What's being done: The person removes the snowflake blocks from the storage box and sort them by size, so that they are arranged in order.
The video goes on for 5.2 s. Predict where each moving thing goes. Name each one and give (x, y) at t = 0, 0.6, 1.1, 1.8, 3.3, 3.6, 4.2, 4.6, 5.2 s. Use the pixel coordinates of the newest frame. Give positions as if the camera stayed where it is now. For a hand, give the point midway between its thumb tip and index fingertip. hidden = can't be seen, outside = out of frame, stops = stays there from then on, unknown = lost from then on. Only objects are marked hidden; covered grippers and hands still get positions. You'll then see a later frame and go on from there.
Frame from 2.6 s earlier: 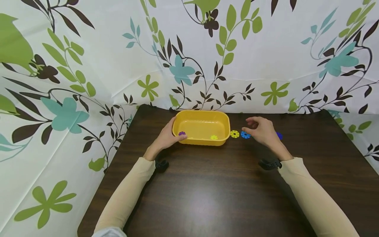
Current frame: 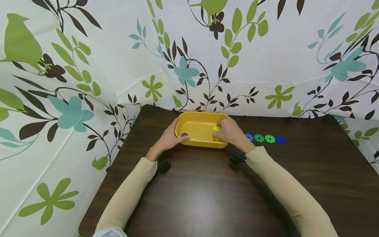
small yellow snowflake block: (217, 129) (240, 128) (269, 133) (290, 137) stops
right hand: (218, 133) (239, 128) (271, 133) (292, 138) (250, 124) (224, 130) (204, 140) (200, 141) (204, 141)

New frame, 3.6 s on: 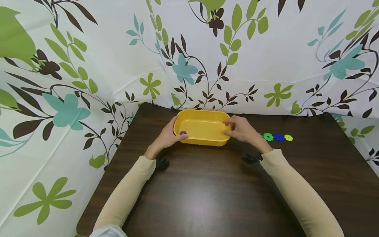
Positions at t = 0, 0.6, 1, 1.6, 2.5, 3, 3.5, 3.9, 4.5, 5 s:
small yellow snowflake block: hidden hidden hidden (203, 138) (205, 136) (210, 132) (227, 128) (248, 128) (287, 133) (298, 136)
right hand: (223, 128) (203, 138) (199, 139) (203, 139) (204, 139) (208, 134) (226, 129) (248, 130) (288, 134) (300, 137)

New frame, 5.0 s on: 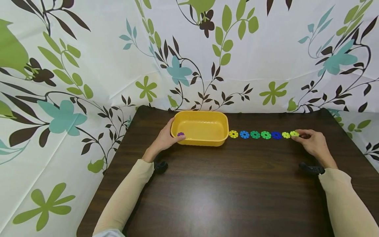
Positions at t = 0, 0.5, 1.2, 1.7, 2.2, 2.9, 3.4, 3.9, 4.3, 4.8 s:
right hand: (297, 134) (299, 134) (294, 128) (261, 121) (224, 125) (189, 136) (184, 139) (188, 139) (191, 139) (195, 140)

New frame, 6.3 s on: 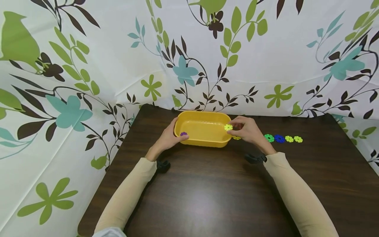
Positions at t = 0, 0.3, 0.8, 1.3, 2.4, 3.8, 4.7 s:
small yellow snowflake block: (228, 127) (242, 127) (270, 130) (295, 134) (307, 138) stops
right hand: (228, 129) (242, 129) (270, 131) (297, 135) (313, 139) (223, 123) (184, 134)

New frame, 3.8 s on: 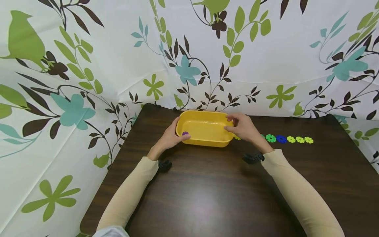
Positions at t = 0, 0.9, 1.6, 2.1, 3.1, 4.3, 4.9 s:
small purple snowflake block: (185, 134) (185, 134) (185, 134) (185, 134) (205, 125) (268, 126) (304, 132)
right hand: (225, 123) (186, 134) (181, 136) (182, 137) (203, 128) (269, 128) (308, 133)

